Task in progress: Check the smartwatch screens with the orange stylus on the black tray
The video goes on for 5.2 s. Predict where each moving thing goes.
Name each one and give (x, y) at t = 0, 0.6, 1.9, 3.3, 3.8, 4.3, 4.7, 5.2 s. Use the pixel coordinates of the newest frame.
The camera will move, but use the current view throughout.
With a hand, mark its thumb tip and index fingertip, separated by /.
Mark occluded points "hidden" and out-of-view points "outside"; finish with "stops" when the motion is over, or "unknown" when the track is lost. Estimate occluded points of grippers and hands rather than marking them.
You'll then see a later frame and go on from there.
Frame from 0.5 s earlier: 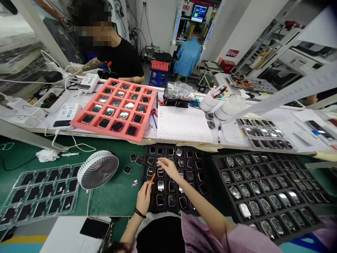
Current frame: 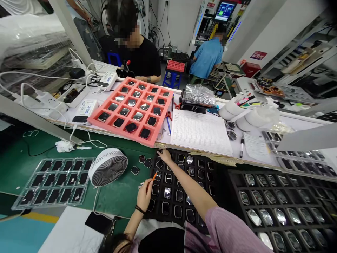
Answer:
orange stylus: (154, 176) (160, 170) (139, 181) (160, 174) (156, 175) (162, 160) (165, 152) (159, 154)
smartwatch screen: (160, 153) (164, 167) (164, 154) stops
smartwatch screen: (170, 155) (170, 155) hidden (165, 169) (162, 172) (171, 158) stops
left hand: (153, 182)/(155, 182) (160, 173)/(162, 180) (140, 183)/(141, 190) (161, 176)/(161, 184) (161, 174)/(160, 181) unknown
right hand: (157, 148)/(157, 146) (160, 159)/(162, 163) (164, 152)/(162, 150) (162, 162)/(163, 165) (160, 166)/(159, 170) (168, 158)/(167, 156) (174, 153)/(173, 150) (178, 153)/(179, 151)

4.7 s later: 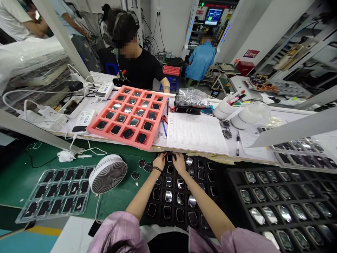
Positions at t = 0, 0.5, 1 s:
orange stylus: (164, 155) (158, 158) (156, 184)
smartwatch screen: (180, 159) (179, 158) (174, 179)
left hand: (166, 158)/(164, 156) (159, 162)/(158, 163) (156, 188)/(157, 191)
right hand: (173, 156)/(172, 153) (177, 155)/(177, 153) (175, 170)/(174, 171)

